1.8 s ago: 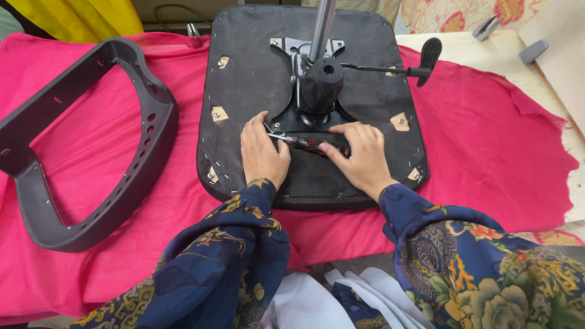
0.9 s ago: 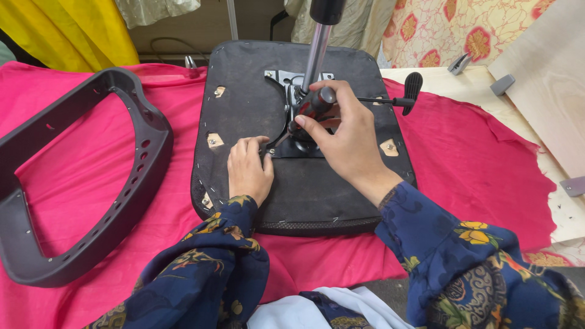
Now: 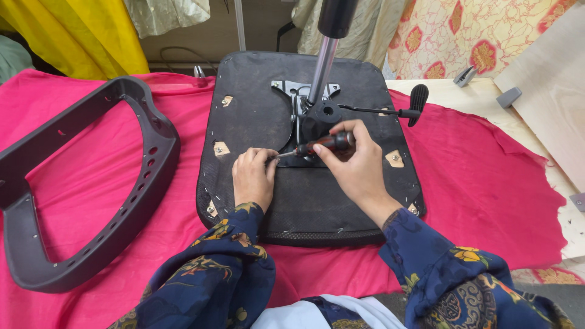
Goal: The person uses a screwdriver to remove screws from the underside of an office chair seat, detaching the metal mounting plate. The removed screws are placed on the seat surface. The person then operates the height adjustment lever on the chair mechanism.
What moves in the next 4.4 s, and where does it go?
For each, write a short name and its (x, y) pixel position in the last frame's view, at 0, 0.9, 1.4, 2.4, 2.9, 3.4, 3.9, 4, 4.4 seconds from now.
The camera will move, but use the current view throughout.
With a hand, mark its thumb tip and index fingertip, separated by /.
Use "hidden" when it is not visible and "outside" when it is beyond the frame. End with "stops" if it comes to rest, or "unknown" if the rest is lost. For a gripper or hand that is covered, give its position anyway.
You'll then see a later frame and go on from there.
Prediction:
red and black screwdriver: (313, 147) (301, 134) (290, 129) (289, 122) (291, 126) (295, 123) (313, 118) (317, 117) (317, 110)
small silver screw: hidden (277, 159) (276, 159) hidden hidden hidden (289, 151) (288, 152) (283, 148)
left hand: (276, 159)/(275, 155) (282, 163)/(278, 154) (280, 160)/(277, 155) (277, 161)/(273, 157) (280, 161)/(275, 157) (278, 161)/(274, 159) (294, 163)/(286, 146) (294, 163)/(285, 148) (293, 166)/(277, 142)
right hand: (318, 145)/(334, 132) (300, 133)/(310, 98) (286, 112)/(287, 82) (295, 97)/(293, 80) (297, 101)/(294, 88) (297, 97)/(296, 87) (307, 98)/(308, 86) (315, 98)/(314, 83) (314, 91)/(314, 76)

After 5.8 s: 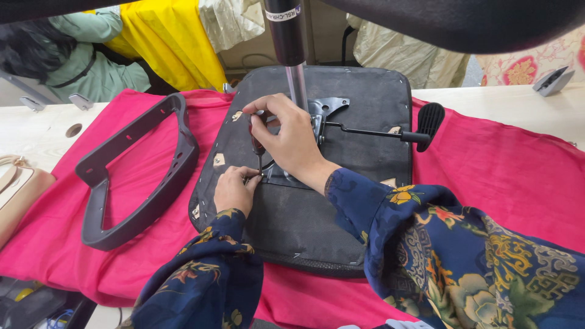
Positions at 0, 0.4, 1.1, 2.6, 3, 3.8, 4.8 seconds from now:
red and black screwdriver: (258, 144) (257, 148) (249, 142) (241, 157) (235, 162) (234, 159) (232, 168)
left hand: (259, 177)/(256, 173) (261, 178)/(257, 172) (262, 182)/(260, 175) (266, 184)/(264, 181) stops
right hand: (253, 119)/(247, 110) (242, 131)/(243, 117) (237, 132)/(234, 125) (239, 133)/(242, 127) (233, 138)/(235, 127) (234, 138)/(233, 127) (232, 149)/(235, 138)

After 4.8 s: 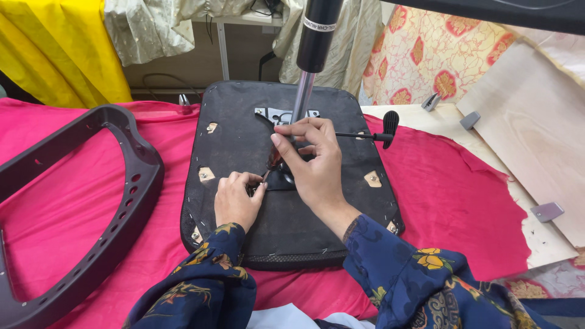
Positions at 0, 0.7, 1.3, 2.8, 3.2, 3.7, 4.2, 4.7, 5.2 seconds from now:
left hand: (264, 184)/(259, 182) (265, 185)/(257, 183) (262, 184)/(262, 178) (265, 186)/(260, 182) (263, 185)/(260, 181) (262, 186)/(260, 179) (265, 185)/(260, 181) (258, 198)/(259, 178) (264, 186)/(262, 176)
right hand: (277, 139)/(278, 128) (272, 133)/(274, 126) (276, 128)/(279, 119) (268, 139)/(269, 131) (279, 131)/(274, 119) (283, 129)/(280, 115) (277, 127)/(276, 115) (276, 127)/(273, 117) (275, 129)/(271, 116)

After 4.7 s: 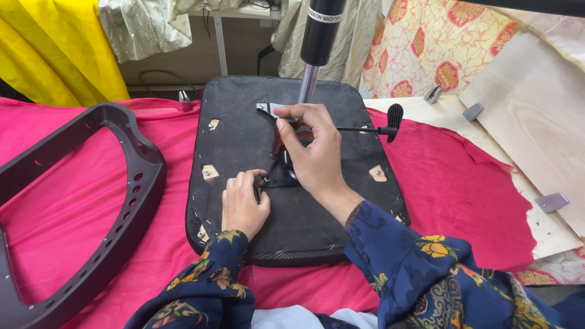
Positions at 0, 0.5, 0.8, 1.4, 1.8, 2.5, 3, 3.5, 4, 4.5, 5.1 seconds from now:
red and black screwdriver: (278, 147) (276, 148) (274, 149) (275, 148) (276, 150) (275, 152) (306, 155) (306, 187) (301, 196) stops
left hand: (262, 194)/(263, 175) (268, 183)/(266, 173) (269, 181)/(263, 176) (266, 184)/(266, 174) (269, 182)/(260, 180) (270, 183)/(262, 181) (271, 181)/(260, 182) (270, 181)/(265, 179) (273, 185)/(270, 176) (267, 182)/(263, 179) (268, 182)/(268, 174)
right hand: (282, 122)/(278, 112) (281, 124)/(276, 111) (273, 124)/(273, 116) (276, 123)/(275, 111) (277, 122)/(279, 113) (271, 129)/(280, 116) (335, 140)/(336, 142) (313, 213)/(308, 184) (310, 215)/(298, 202) stops

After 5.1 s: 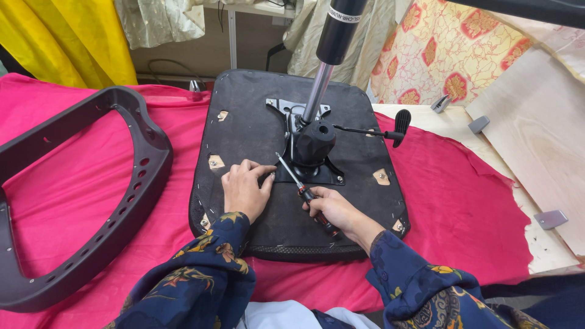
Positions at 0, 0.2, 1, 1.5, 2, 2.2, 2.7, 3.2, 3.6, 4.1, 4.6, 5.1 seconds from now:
left hand: (273, 176)/(274, 168) (276, 174)/(267, 173) (276, 175)/(269, 173) (273, 178)/(273, 169) (275, 177)/(268, 173) (276, 177)/(274, 169) (280, 175)/(270, 173) (276, 174)/(266, 175) (276, 174)/(270, 173) (270, 177)/(270, 171) (271, 176)/(267, 173) (275, 178)/(264, 176)

